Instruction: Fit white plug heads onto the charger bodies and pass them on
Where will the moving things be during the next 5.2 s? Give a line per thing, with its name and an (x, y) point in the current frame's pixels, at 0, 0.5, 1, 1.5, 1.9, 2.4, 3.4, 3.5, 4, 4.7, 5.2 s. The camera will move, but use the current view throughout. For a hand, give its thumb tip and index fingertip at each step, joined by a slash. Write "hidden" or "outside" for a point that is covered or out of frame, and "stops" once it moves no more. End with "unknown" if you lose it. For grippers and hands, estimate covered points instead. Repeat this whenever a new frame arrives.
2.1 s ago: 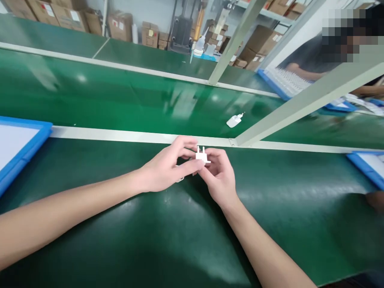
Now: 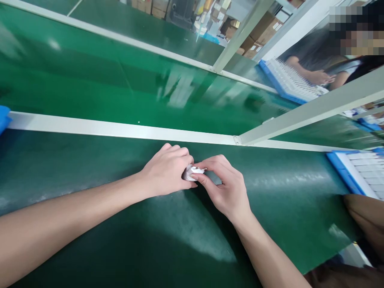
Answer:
white charger body: (188, 174) (188, 173) (193, 172) (191, 174) (176, 133) (247, 133) stops
white two-pin plug head: (196, 171) (197, 172) (196, 163) (202, 173) (185, 130) (254, 129) stops
white charger body: hidden outside outside outside outside (96, 102) (165, 197) (165, 197) (165, 197) (196, 179) (196, 177)
white two-pin plug head: hidden hidden hidden hidden hidden hidden hidden outside (158, 195) (212, 174) (207, 174)
left hand: (197, 183)/(187, 174) (199, 186)/(189, 172) (202, 187)/(191, 165) (203, 185)/(195, 173) (182, 138)/(179, 128) (156, 111)/(141, 90) outside outside (155, 208)/(158, 190) (204, 191)/(197, 176) (204, 185)/(191, 175)
right hand: (194, 173)/(194, 172) (202, 170)/(198, 164) (211, 166)/(205, 159) (202, 176)/(200, 172) (212, 159)/(209, 150) (209, 159)/(204, 151) (194, 171)/(191, 156) (191, 173)/(188, 158) (193, 215)/(193, 181) (205, 181)/(202, 159) (203, 178)/(200, 171)

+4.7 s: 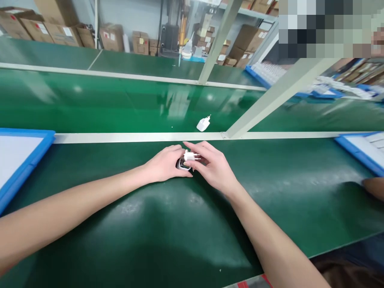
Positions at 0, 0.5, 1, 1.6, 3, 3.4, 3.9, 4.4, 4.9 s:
white charger body: (182, 165) (180, 161) (179, 160) (179, 161) (177, 152) (177, 155) (178, 154) (173, 143) (107, 93)
white two-pin plug head: (190, 156) (186, 156) (183, 156) (182, 157) (179, 143) (178, 147) (179, 146) (175, 137) (94, 78)
left hand: (191, 175)/(186, 165) (192, 171)/(180, 163) (191, 168)/(180, 163) (191, 169)/(180, 164) (192, 163)/(189, 141) (192, 168)/(189, 142) (191, 169)/(190, 142) (189, 155)/(185, 141) (142, 117)/(133, 109)
right hand: (185, 161)/(182, 146) (185, 160)/(184, 157) (183, 161)/(182, 159) (181, 163)/(181, 160) (179, 167)/(181, 153) (179, 170)/(179, 155) (178, 171)/(178, 156) (189, 161)/(193, 137) (189, 146)/(191, 136)

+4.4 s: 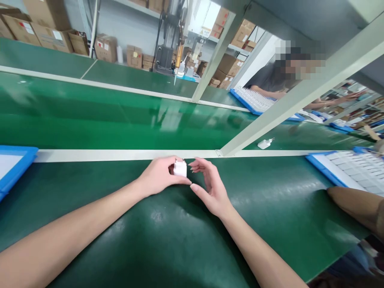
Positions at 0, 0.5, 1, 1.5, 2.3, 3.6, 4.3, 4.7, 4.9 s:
white charger body: (180, 170) (120, 119) (198, 141) stops
white two-pin plug head: (181, 163) (122, 113) (202, 137) stops
white charger body: hidden outside outside (80, 125) (150, 196) (180, 179) (184, 185) stops
white two-pin plug head: hidden hidden hidden hidden outside (196, 177) (194, 179) (189, 181) (189, 182)
left hand: (190, 176)/(184, 161) (138, 132)/(129, 123) outside (84, 129)/(86, 124) outside (186, 193)/(182, 173) (188, 193)/(182, 185) stops
right hand: (190, 184)/(194, 159) (189, 167)/(190, 155) unknown

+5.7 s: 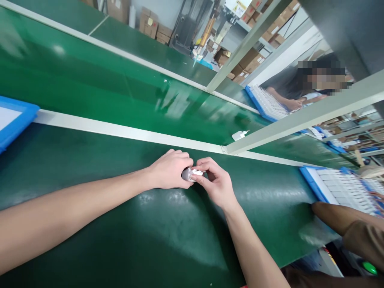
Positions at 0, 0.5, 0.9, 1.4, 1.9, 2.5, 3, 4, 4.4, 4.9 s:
white charger body: (187, 174) (180, 176) (178, 179) (164, 171) (174, 166) (176, 167) (174, 167) (176, 179) (180, 174) (176, 173)
white two-pin plug head: (196, 172) (183, 180) (179, 183) (163, 175) (179, 166) (180, 163) (181, 166) (184, 174) (192, 168) (184, 172)
left hand: (192, 182)/(187, 175) (186, 186)/(182, 175) (185, 186)/(180, 175) (169, 177)/(168, 166) (185, 179)/(173, 165) (184, 177)/(177, 166) (181, 179)/(171, 169) (186, 189)/(172, 176) (184, 187)/(176, 174) (184, 185)/(176, 173)
right hand: (191, 176)/(194, 173) (185, 178)/(190, 176) (184, 178)/(189, 177) (189, 158)/(185, 152) (184, 162)/(182, 162) (180, 169)/(181, 162) (180, 169)/(179, 165) (181, 172)/(181, 173) (191, 164)/(190, 166) (182, 176)/(184, 175)

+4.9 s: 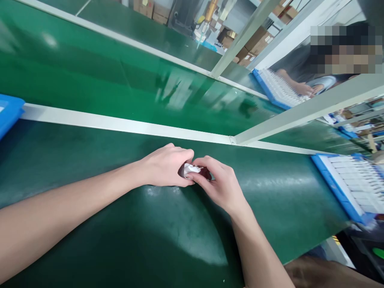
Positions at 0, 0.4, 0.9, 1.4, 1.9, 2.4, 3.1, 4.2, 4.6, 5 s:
white charger body: (185, 170) (186, 171) (184, 170) (117, 91) (260, 142) stops
white two-pin plug head: (193, 169) (193, 171) (190, 168) (122, 85) (268, 137) stops
white charger body: hidden hidden hidden outside outside outside (155, 192) (155, 192) (198, 182) (193, 178)
white two-pin plug head: hidden hidden hidden outside outside outside outside (178, 162) (198, 160) (197, 160)
left hand: (193, 182)/(183, 169) (192, 182)/(183, 170) (191, 181)/(183, 169) (148, 103)/(139, 96) (140, 95)/(123, 80) (48, 85)/(43, 72) outside (149, 200)/(161, 168) (196, 184)/(186, 171) (194, 182)/(186, 170)
right hand: (190, 172)/(193, 171) (192, 174)/(193, 173) (188, 173)/(190, 177) (198, 154)/(200, 140) (190, 158)/(191, 141) (175, 172)/(175, 150) (162, 182)/(161, 156) (198, 178)/(198, 178) (207, 167)/(215, 165) (198, 166)/(196, 162)

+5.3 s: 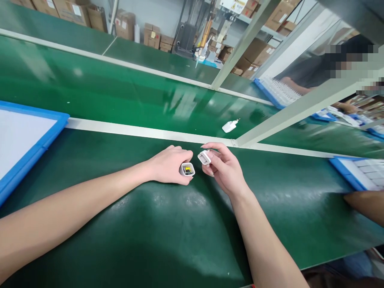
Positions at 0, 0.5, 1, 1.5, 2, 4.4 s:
white charger body: (187, 170) (184, 166) (184, 166) (183, 164) (184, 165) (185, 107)
white two-pin plug head: (205, 158) (192, 165) (190, 165) (189, 162) (191, 164) (190, 102)
left hand: (190, 178)/(183, 167) (191, 176)/(185, 166) (191, 175)/(185, 167) (191, 173)/(184, 166) (192, 175)/(187, 167) (25, 65)/(29, 57)
right hand: (205, 152)/(203, 148) (191, 165)/(196, 166) (189, 167)/(190, 166) (188, 166)/(191, 167) (190, 165)/(193, 164) (189, 151)/(191, 148)

